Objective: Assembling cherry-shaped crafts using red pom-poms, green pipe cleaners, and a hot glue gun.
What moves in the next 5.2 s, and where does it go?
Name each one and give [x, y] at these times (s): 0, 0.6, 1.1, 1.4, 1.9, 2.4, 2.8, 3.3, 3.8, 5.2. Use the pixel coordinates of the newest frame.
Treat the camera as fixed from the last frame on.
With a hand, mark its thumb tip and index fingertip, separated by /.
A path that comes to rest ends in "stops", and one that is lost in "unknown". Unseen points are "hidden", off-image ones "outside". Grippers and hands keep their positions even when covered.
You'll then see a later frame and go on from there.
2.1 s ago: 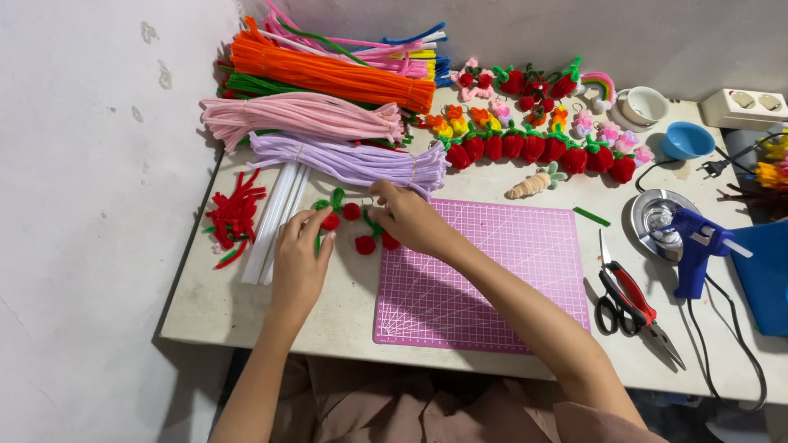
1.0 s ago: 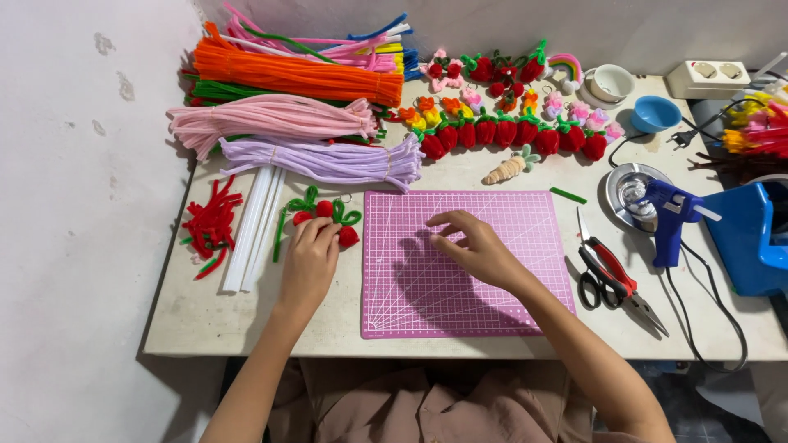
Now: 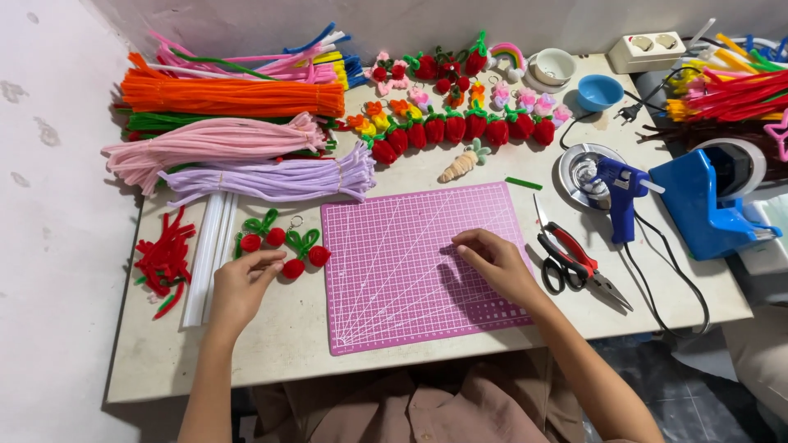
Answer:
left hand: [281, 265]/[285, 252] [286, 272]/[290, 257] [271, 265]/[278, 258] [268, 262]/[276, 253] [245, 261]/[250, 244] [237, 260]/[239, 245] [231, 257]/[232, 245] [277, 269]/[277, 261] [402, 259]/[406, 225] [319, 145]/[323, 118]
right hand: [460, 249]/[451, 241] [469, 245]/[457, 238] [471, 243]/[462, 235] [471, 239]/[466, 230] [451, 242]/[448, 236] [448, 237]/[447, 231] [444, 234]/[445, 227] [443, 244]/[445, 232] [438, 224]/[434, 207] [344, 121]/[349, 121]

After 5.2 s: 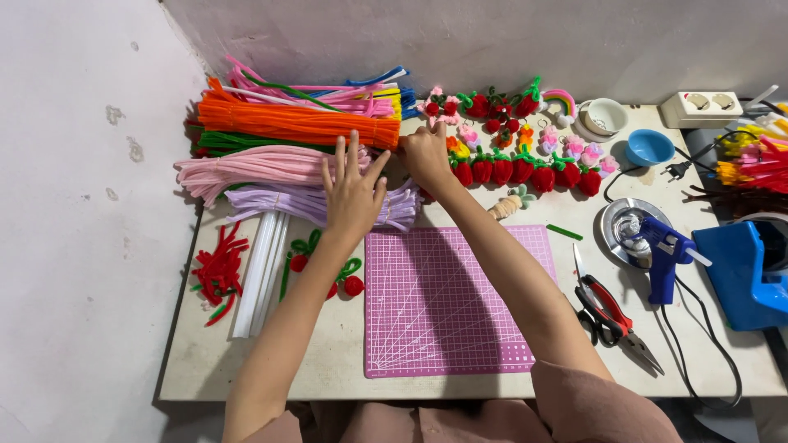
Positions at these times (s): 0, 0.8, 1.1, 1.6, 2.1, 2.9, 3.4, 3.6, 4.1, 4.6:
red pipe cleaner: hidden hidden hidden hidden hidden [539, 216] [265, 307] [263, 313] [254, 350] [254, 350]
red pipe cleaner: hidden hidden hidden hidden hidden [539, 220] [269, 308] [267, 310] [255, 342] [255, 342]
left hand: [381, 178]/[387, 154] [375, 170]/[381, 145] [374, 169]/[379, 145] [374, 165]/[381, 144] [373, 162]/[382, 151] [464, 217]/[474, 198] [282, 296]/[297, 293] [277, 292]/[286, 304] [299, 197]/[317, 188] [365, 190]/[347, 164]
right hand: [398, 150]/[403, 150] [400, 149]/[398, 149] [396, 154]/[396, 148] [392, 153]/[393, 146] [403, 153]/[402, 146] [641, 214]/[640, 204] [651, 234]/[652, 213] [594, 233]/[595, 219] [464, 195]/[460, 188] [421, 172]/[415, 166]

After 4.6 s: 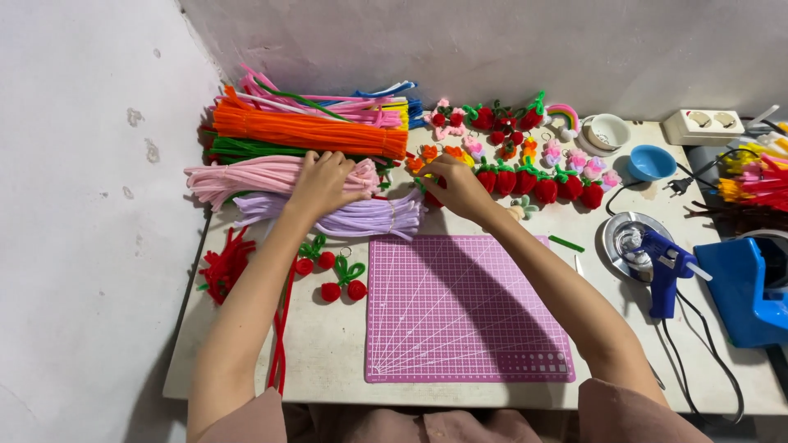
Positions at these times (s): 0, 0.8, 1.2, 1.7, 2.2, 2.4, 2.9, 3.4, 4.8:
dark green pipe cleaner: hidden hidden hidden hidden [683, 66] [515, 227] [490, 302] [538, 255] [161, 298]
bundle of orange pipe cleaners: [309, 128] [311, 95] [312, 91] [310, 99] [309, 126] stops
bunch of mixed-color pipe cleaners: [336, 106] [346, 119] [345, 119] [346, 117] [335, 101] stops
left hand: [368, 198]/[351, 172] [351, 174]/[342, 143] [349, 171]/[342, 143] [354, 167]/[366, 149] [343, 161]/[350, 148] [324, 176]/[332, 158] [298, 328]/[280, 311] [282, 330]/[276, 320] [235, 319]/[255, 303]
right hand: [423, 181]/[418, 175] [392, 124]/[377, 105] [386, 139]/[386, 116] [394, 114]/[398, 111] [652, 175]/[639, 190] [540, 305]/[541, 306] [493, 360]/[509, 351] [525, 358]/[527, 358] [377, 378]/[366, 371]

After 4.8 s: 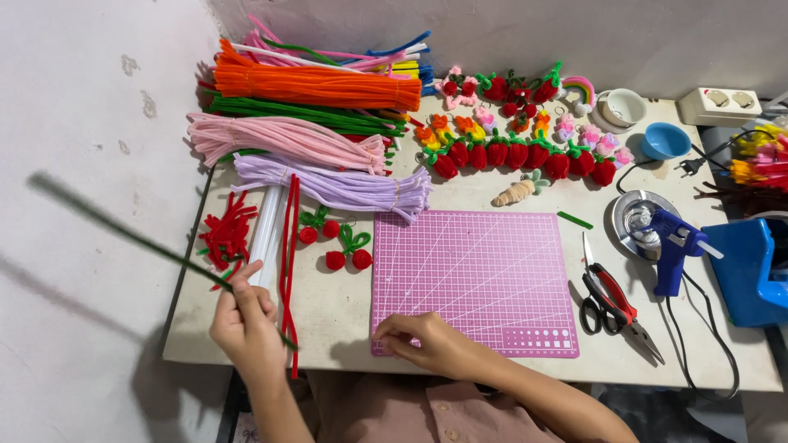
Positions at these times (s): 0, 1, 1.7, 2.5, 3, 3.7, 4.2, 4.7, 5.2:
red pipe cleaner: [286, 273] [244, 260] [544, 296] [569, 285] [496, 314] [490, 311] [516, 300] [492, 300] [485, 320]
dark green pipe cleaner: [166, 252] [246, 233] [269, 287] stops
left hand: [242, 281]/[261, 266] [243, 278]/[247, 282] [477, 321]/[489, 312] [484, 307]/[491, 300] [503, 311]/[502, 304] [494, 305]/[493, 303] [482, 294]/[471, 302] [492, 298]/[499, 289] [490, 313]/[492, 312]
right hand: [386, 345]/[375, 338] [483, 320]/[469, 320] [561, 274]/[537, 258] [506, 300]/[513, 284] [495, 312]/[490, 305] [494, 308]/[488, 304] [492, 297]/[491, 297] [493, 299]/[483, 294] [492, 320]/[476, 307]

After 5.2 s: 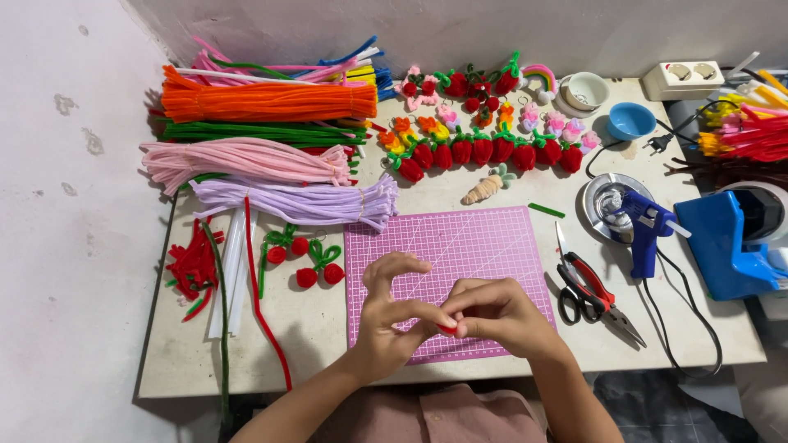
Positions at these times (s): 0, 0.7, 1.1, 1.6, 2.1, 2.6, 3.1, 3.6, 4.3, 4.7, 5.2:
red pipe cleaner: [448, 329] [445, 309] [442, 289] [448, 302] [448, 294] [444, 286] [449, 284] [441, 276] [442, 274] [444, 266] [445, 267]
left hand: [450, 322]/[450, 322] [447, 308]/[446, 305] [450, 289]/[443, 283] [453, 303]/[454, 297] [452, 288]/[445, 287] [455, 283]/[445, 277] [453, 288]/[450, 282] [441, 276]/[437, 276] [439, 271]/[437, 270] [445, 269]/[445, 263] [441, 270]/[438, 268]
right hand: [453, 328]/[437, 316] [443, 316]/[429, 300] [448, 294]/[440, 293] [445, 305]/[435, 297] [449, 299]/[437, 288] [447, 290]/[442, 294] [453, 292]/[435, 289] [444, 281]/[439, 271] [451, 272]/[445, 269] [451, 266]/[448, 255] [452, 270]/[454, 260]

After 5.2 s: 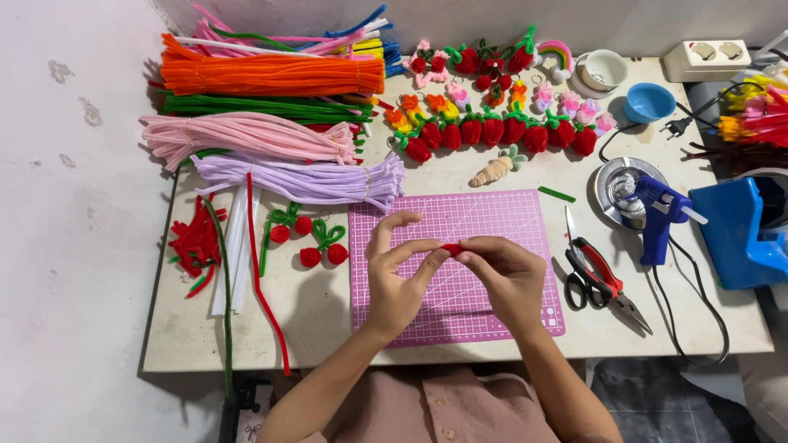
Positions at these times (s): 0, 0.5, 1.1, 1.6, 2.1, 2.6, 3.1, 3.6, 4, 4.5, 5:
red pipe cleaner: [452, 249] [452, 249] [455, 249] [457, 256] [457, 251] [457, 261] [441, 255] [367, 253] [345, 255] [373, 262] [474, 227]
left hand: [447, 252]/[444, 250] [452, 254]/[447, 245] [450, 257]/[448, 252] [453, 259]/[452, 252] [451, 254]/[450, 249] [452, 254]/[448, 250] [434, 246]/[440, 257] [273, 268]/[285, 251] [338, 274]/[320, 257] [374, 268]/[372, 261] [432, 254]/[432, 252]
right hand: [459, 252]/[462, 242] [458, 254]/[457, 244] [460, 252]/[463, 243] [462, 258]/[461, 251] [467, 250]/[454, 246] [463, 253]/[457, 259] [446, 261]/[439, 248] [371, 250]/[370, 256] [340, 253]/[340, 260] [377, 262]/[373, 264] [585, 263]/[590, 251]

